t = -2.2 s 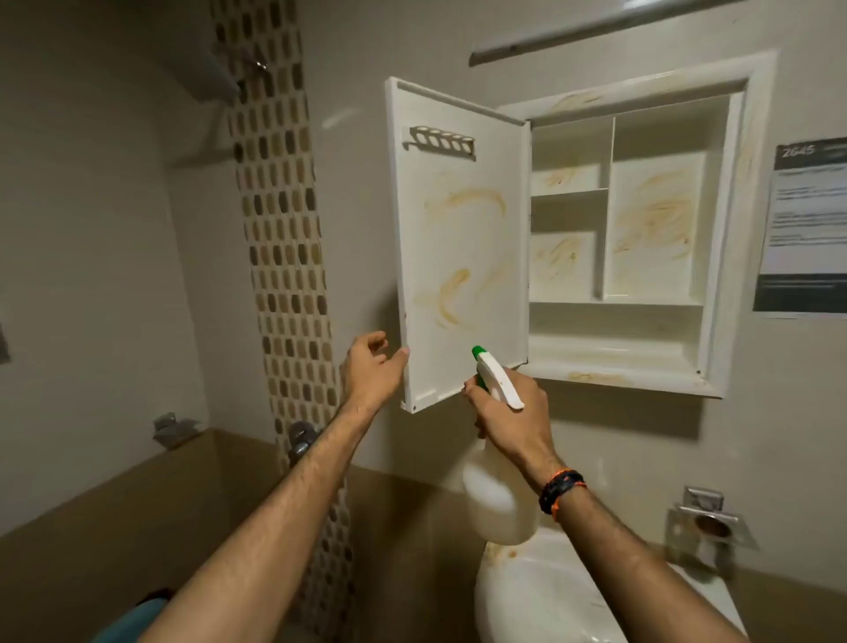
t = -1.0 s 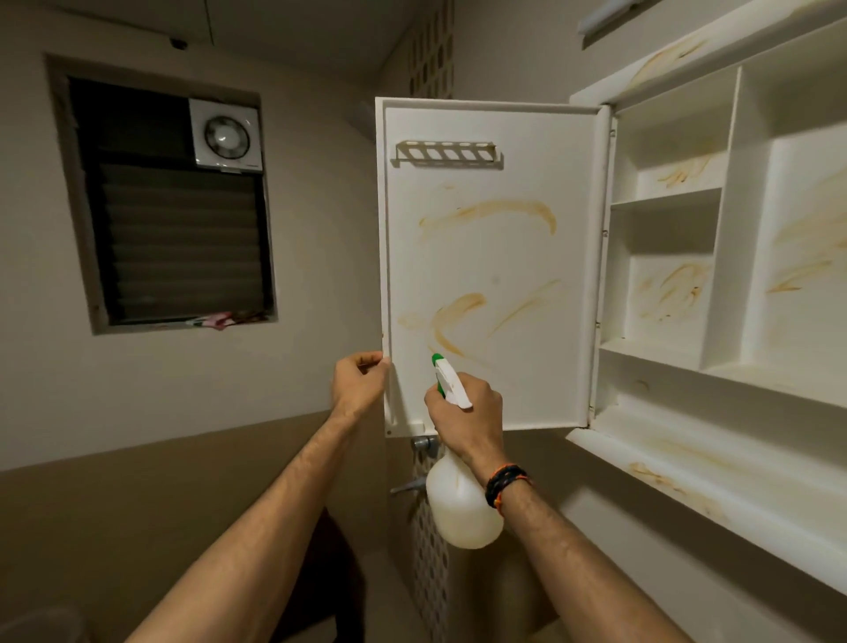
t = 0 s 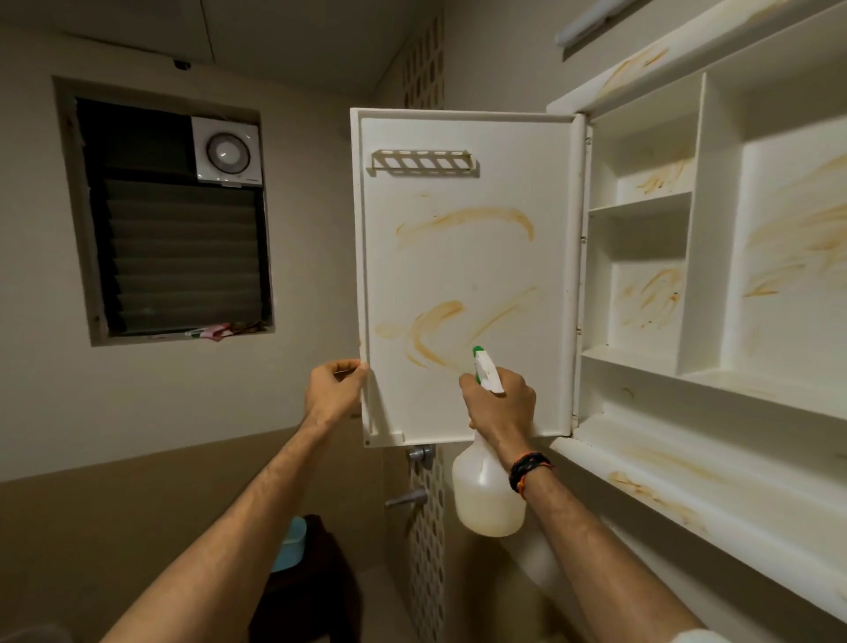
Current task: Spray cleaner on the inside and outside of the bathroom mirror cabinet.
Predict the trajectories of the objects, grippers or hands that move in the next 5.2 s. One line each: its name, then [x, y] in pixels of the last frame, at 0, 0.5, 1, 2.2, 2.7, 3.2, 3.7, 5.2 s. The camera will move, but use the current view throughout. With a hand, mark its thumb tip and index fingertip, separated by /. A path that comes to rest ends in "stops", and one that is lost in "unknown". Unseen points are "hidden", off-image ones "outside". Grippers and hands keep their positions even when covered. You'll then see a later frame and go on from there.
translucent spray bottle with green nozzle: [487, 464] [499, 439] [430, 376] [444, 288] [474, 271] [526, 275] [606, 265] outside
left hand: [363, 364]/[363, 365] [365, 332]/[365, 333] [365, 264]/[360, 263] [364, 189]/[358, 191] [361, 191]/[354, 192] [363, 191]/[352, 189] [489, 181]/[476, 152] [686, 226]/[670, 192]
right hand: [468, 379]/[474, 399] [477, 357]/[486, 376] [406, 293]/[415, 314] [419, 201]/[427, 226] [460, 173]/[458, 198] [513, 180]/[509, 200] [587, 166]/[584, 189] [818, 124]/[808, 155]

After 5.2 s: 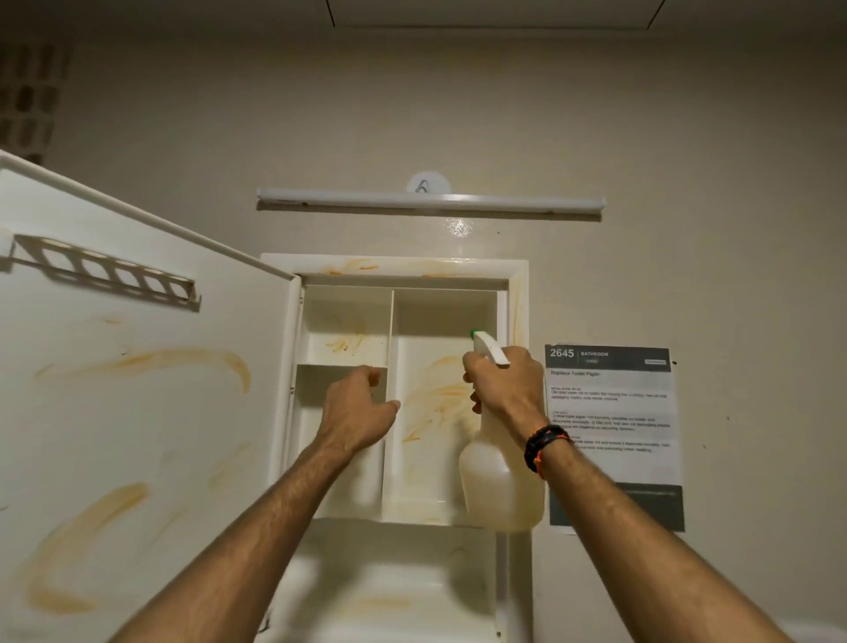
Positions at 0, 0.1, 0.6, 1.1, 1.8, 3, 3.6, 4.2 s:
translucent spray bottle with green nozzle: [499, 456] [496, 479] [489, 531] [463, 526] [396, 478] outside outside outside
left hand: [396, 400]/[377, 368] [401, 412]/[384, 382] [402, 444]/[389, 407] [381, 446]/[360, 407] [300, 438]/[277, 395] [291, 530]/[270, 480] outside/[254, 605] outside/[335, 638]
right hand: [472, 359]/[468, 374] [464, 382]/[461, 398] [456, 432]/[460, 451] [439, 432]/[437, 446] [371, 382]/[368, 399] [359, 541]/[359, 560] outside outside

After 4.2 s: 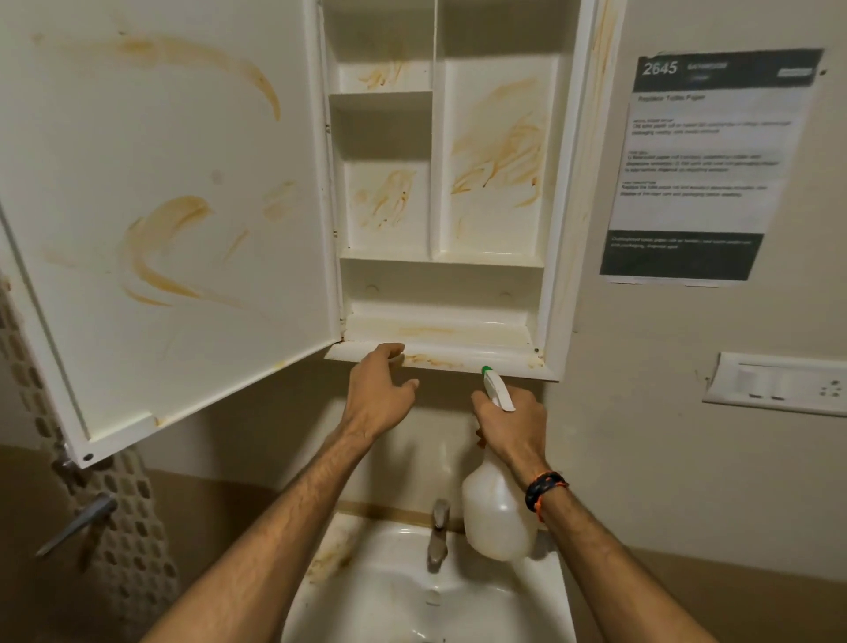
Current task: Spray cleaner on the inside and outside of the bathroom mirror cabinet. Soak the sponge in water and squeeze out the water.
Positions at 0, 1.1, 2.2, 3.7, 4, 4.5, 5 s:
translucent spray bottle with green nozzle: [498, 488] [597, 355] [520, 384] outside outside outside outside
left hand: [416, 381]/[399, 343] [551, 256]/[531, 223] [456, 285]/[435, 259] outside outside outside outside
right hand: [480, 399]/[479, 419] [589, 250]/[583, 276] [508, 299]/[510, 317] outside outside outside outside

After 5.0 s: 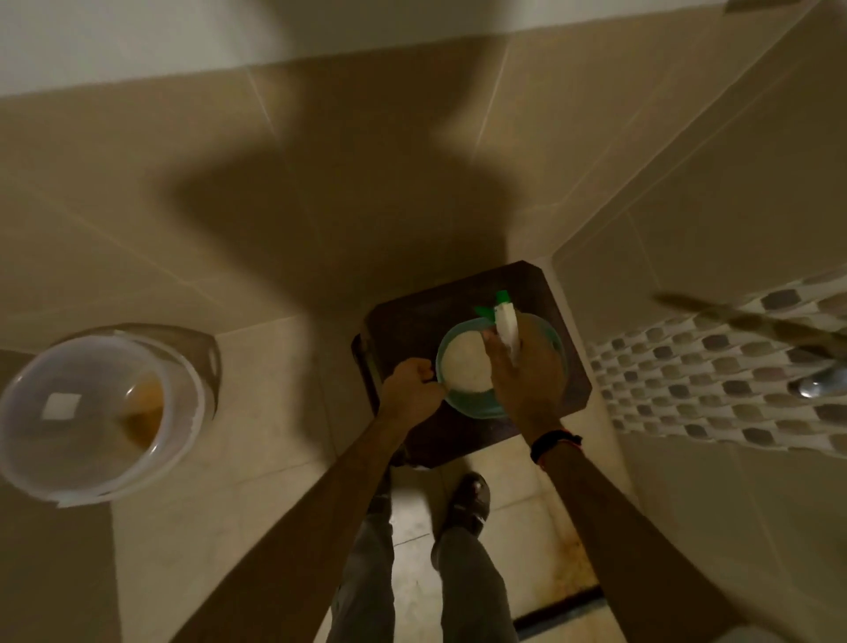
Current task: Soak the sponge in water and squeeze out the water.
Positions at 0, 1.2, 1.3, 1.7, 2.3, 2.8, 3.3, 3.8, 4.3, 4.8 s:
folded yellow-orange sponge cloth: [509, 359] [509, 359] [509, 359] [509, 359] [507, 361] [515, 358] [571, 335] [698, 390] outside hidden
left hand: [449, 388]/[425, 367] [449, 385]/[448, 369] [450, 384]/[446, 368] [448, 371]/[449, 360] [451, 370]/[442, 354] [450, 374]/[456, 364] [490, 330]/[464, 315] [695, 377]/[678, 357] outside unknown
right hand: [487, 329]/[500, 323] [469, 364]/[480, 347] [461, 368]/[479, 343] [530, 370]/[532, 358] [512, 358]/[529, 345] [519, 354]/[519, 354] [584, 330]/[584, 317] [726, 391]/[710, 364] outside unknown

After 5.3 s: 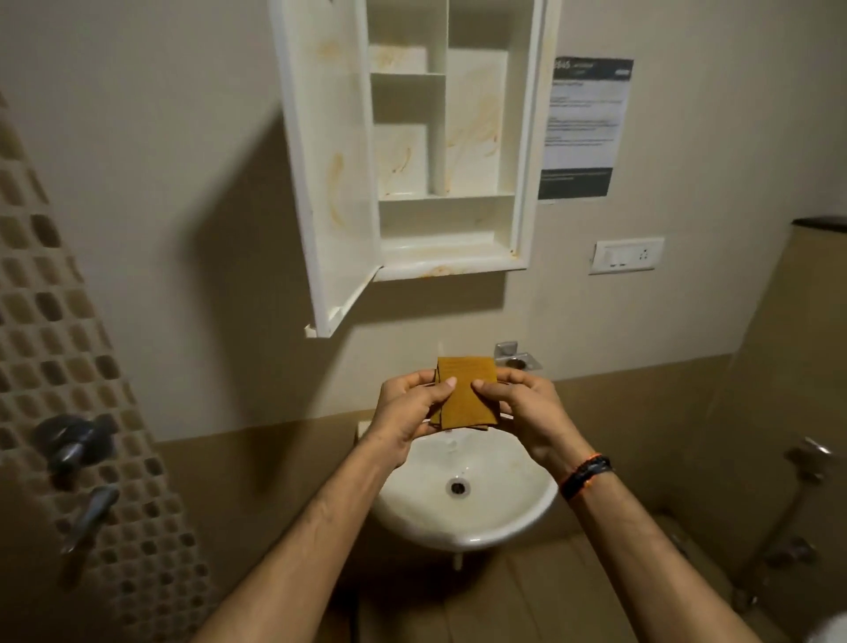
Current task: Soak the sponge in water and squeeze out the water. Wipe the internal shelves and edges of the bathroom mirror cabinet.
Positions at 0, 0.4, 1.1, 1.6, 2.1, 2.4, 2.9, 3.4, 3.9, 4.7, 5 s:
folded yellow-orange sponge cloth: [466, 391] [524, 275] [553, 118] [584, 0] outside outside outside outside outside outside outside
left hand: [455, 383]/[451, 378] [514, 271]/[511, 269] [540, 98]/[534, 104] [525, 23]/outside [490, 33]/outside [487, 34]/outside [486, 40]/outside [467, 50]/outside [451, 68]/[430, 33] [448, 77]/[429, 43] [449, 77]/[428, 49]
right hand: [474, 387]/[475, 380] [522, 275]/[516, 274] [547, 111]/[542, 109] outside outside [546, 3]/outside [547, 8]/outside outside outside outside outside

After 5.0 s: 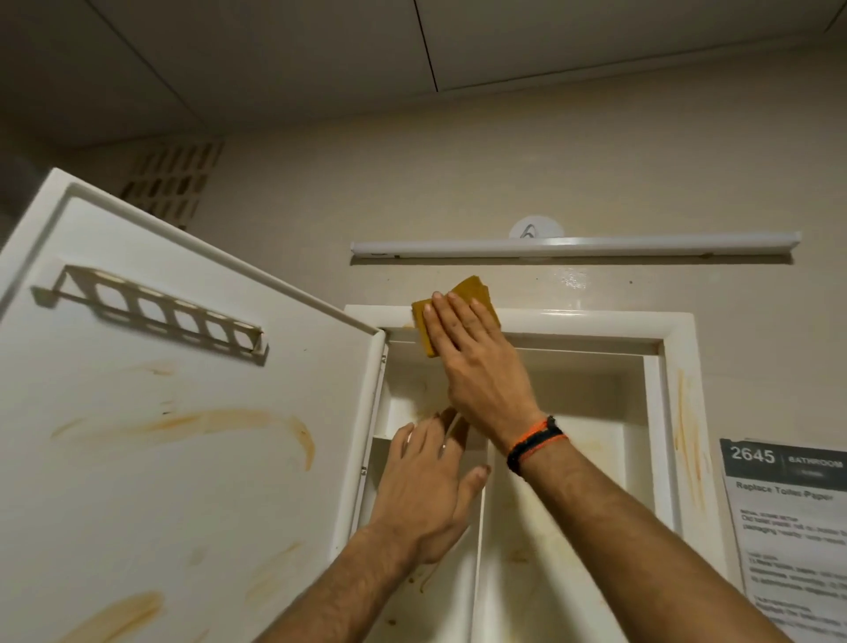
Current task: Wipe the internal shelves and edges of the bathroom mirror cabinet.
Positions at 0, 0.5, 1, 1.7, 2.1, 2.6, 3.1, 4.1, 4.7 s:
folded yellow-orange sponge cloth: [455, 316] [430, 312] [433, 315] [448, 322] [427, 318] [535, 325] [604, 328] [597, 359] [523, 417]
left hand: [483, 461]/[468, 416] [484, 465]/[468, 425] [484, 466]/[463, 434] [484, 462]/[465, 422] [485, 466]/[466, 429] [482, 467]/[466, 419] stops
right hand: [453, 349]/[432, 296] [422, 341]/[400, 290] [433, 351]/[404, 303] [453, 352]/[417, 310] [423, 347]/[398, 300] [537, 365]/[506, 309] [618, 375]/[581, 307] [621, 410]/[620, 334] [523, 443]/[512, 391]

